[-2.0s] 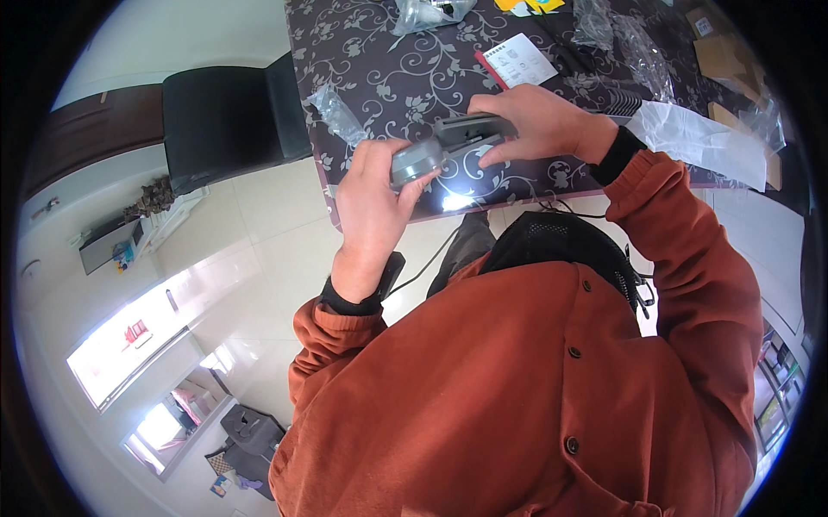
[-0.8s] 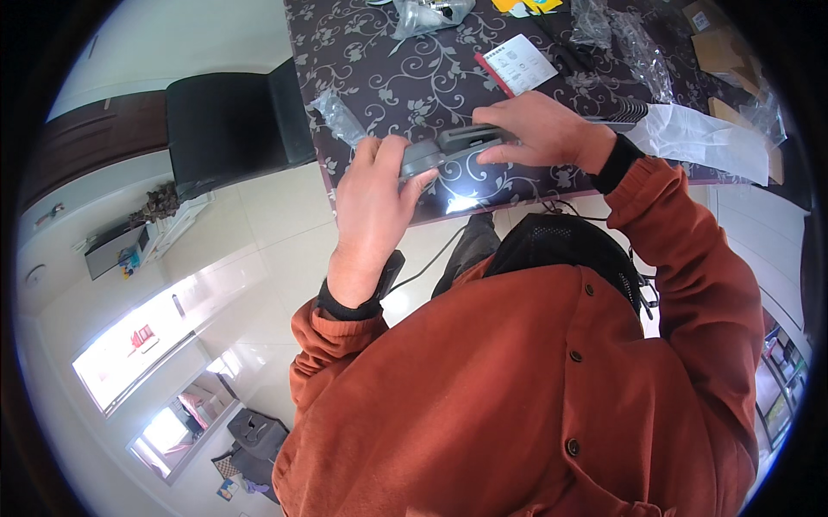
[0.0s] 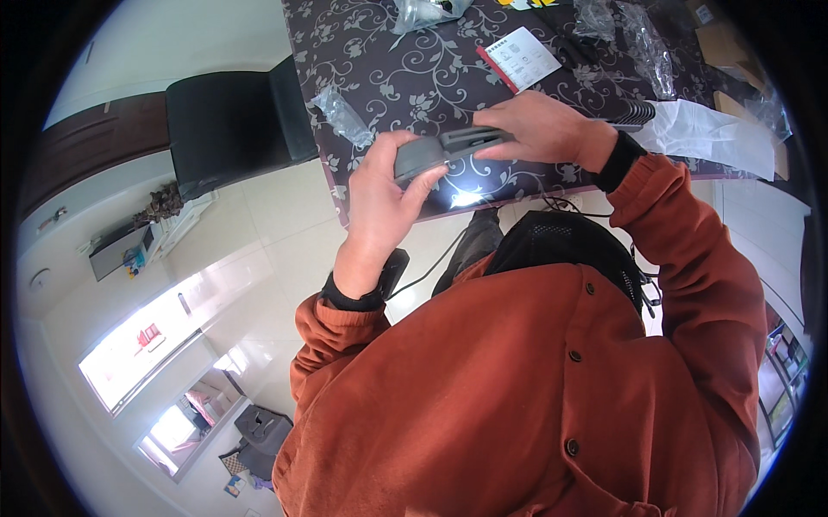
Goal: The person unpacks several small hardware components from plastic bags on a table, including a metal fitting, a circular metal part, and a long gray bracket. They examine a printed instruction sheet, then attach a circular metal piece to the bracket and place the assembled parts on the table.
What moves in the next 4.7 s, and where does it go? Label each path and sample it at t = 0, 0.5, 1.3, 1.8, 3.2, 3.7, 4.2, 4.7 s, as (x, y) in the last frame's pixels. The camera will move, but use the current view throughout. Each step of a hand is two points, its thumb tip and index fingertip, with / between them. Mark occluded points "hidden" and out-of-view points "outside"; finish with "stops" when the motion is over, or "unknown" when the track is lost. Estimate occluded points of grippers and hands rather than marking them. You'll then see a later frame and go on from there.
long gray bracket with hooks: (559, 131) (559, 129) (570, 128) (576, 124) (584, 113) (527, 80) (539, 52) (583, 43)
round gray holder with ribbed arm: (419, 158) (424, 152) (480, 96) (463, 101) (472, 55) (383, 63) (330, 72) (373, 49)
left hand: (441, 167)/(412, 138) (437, 170)/(413, 139) (485, 123)/(472, 70) (477, 122)/(449, 88) (474, 113)/(473, 101) (396, 108)/(394, 99) (354, 108)/(360, 97) (412, 89)/(410, 62)
right hand: (480, 157)/(490, 136) (477, 155)/(482, 129) (480, 151)/(479, 125) (497, 156)/(492, 124) (530, 132)/(516, 96) (612, 92)/(598, 53) (673, 54)/(656, 38) (730, 55)/(703, 40)

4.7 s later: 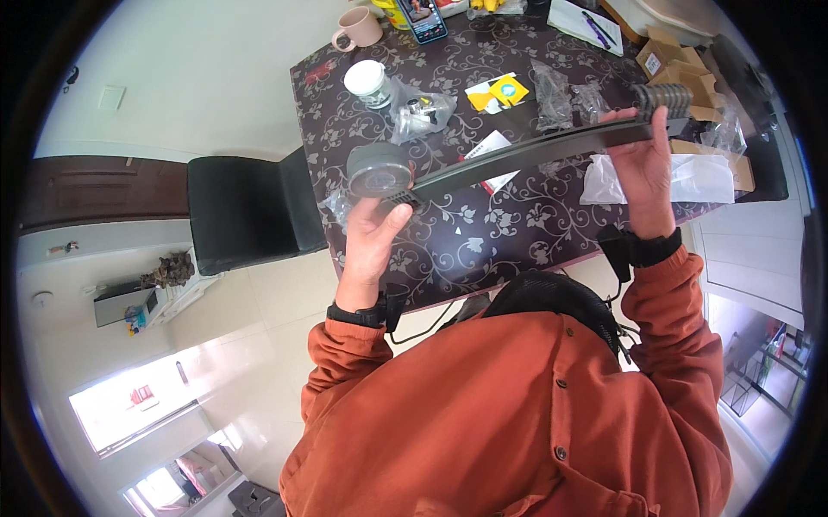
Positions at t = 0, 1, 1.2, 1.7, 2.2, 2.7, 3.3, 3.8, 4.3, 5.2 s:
long gray bracket with hooks: (533, 153) (566, 127) (599, 139) (603, 131) (593, 136) (592, 142) (600, 139) (596, 139) (597, 135) (635, 162)
round gray holder with ribbed arm: (379, 172) (354, 134) (388, 119) (403, 116) (419, 119) (427, 141) (440, 146) (447, 145) (432, 144) (475, 151)
left hand: (409, 206)/(407, 182) (392, 165)/(389, 144) (419, 162)/(420, 150) (429, 158)/(429, 153) (448, 163)/(420, 110) (446, 157)/(427, 107) (465, 155)/(447, 115) (470, 153)/(461, 118) (447, 145)/(442, 116) (446, 129)/(465, 128)
right hand: (662, 111)/(636, 109) (640, 110)/(614, 89) (545, 136)/(515, 117) (552, 134)/(534, 113) (561, 137)/(547, 118) (565, 146)/(551, 130) (568, 148)/(552, 129) (574, 145)/(557, 128) (575, 140)/(558, 125) (556, 123)/(568, 100)

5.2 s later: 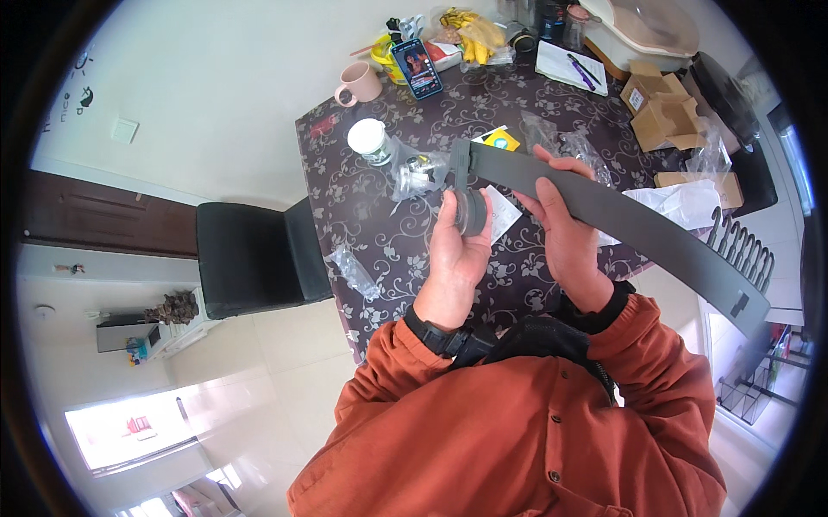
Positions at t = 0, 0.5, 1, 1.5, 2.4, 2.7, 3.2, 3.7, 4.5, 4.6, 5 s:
long gray bracket with hooks: (615, 212) (624, 237) (631, 212) (625, 189) (620, 170) (596, 169) (566, 157) (536, 149) (485, 222) (484, 227) (496, 250)
round gray holder with ribbed arm: (470, 211) (472, 204) (468, 199) (480, 219) (479, 218) (480, 209) (433, 143) (383, 149) (347, 210) (347, 218) (366, 282)
left hand: (442, 191)/(460, 189) (446, 187)/(463, 184) (448, 182)/(455, 182) (468, 203)/(470, 200) (456, 183)/(453, 156) (473, 203)/(490, 166) (459, 183)/(461, 181) (415, 188)/(424, 186) (376, 243)/(379, 238) (380, 250)/(378, 241) (389, 265)/(391, 253)
right hand: (542, 183)/(552, 159) (531, 193)/(542, 168) (556, 181)/(567, 156) (578, 173)/(584, 153) (572, 161)/(579, 145) (560, 158)/(555, 158) (581, 141)/(569, 147) (618, 142)/(589, 139) (590, 221)/(588, 209) (582, 231)/(580, 215) (580, 249)/(583, 235)

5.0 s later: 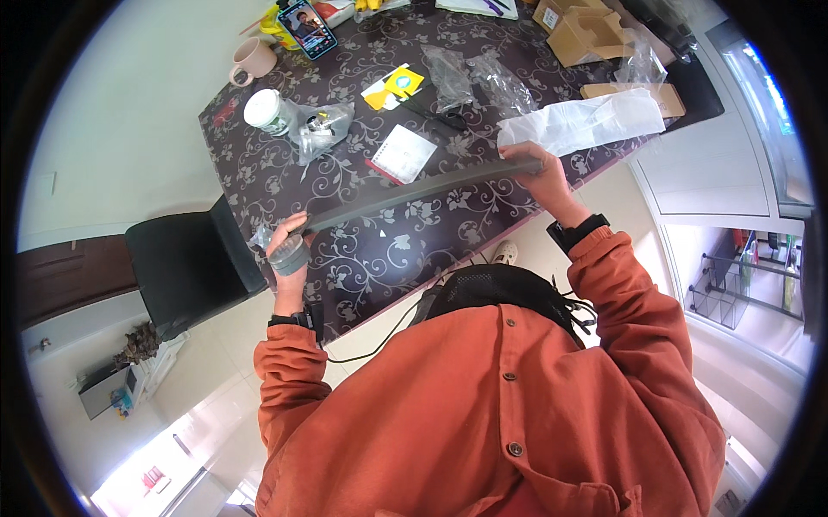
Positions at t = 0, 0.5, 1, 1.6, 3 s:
long gray bracket with hooks: (417, 190) (425, 221) (410, 221) (411, 221) (448, 190)
round gray holder with ribbed arm: (288, 256) (309, 244) (309, 212) (314, 205) (336, 176)
clear plastic bag with dark part: (448, 79) (448, 79) (448, 79) (448, 79) (501, 102)
left hand: (309, 233)/(306, 219) (340, 244)/(332, 231) (324, 240)/(318, 230) (318, 231)/(309, 218) (489, 91)/(478, 53)
right hand: (507, 170)/(507, 155) (506, 214)/(501, 203) (495, 210)/(497, 206) (489, 204)/(509, 215) (542, 53)/(532, 55)

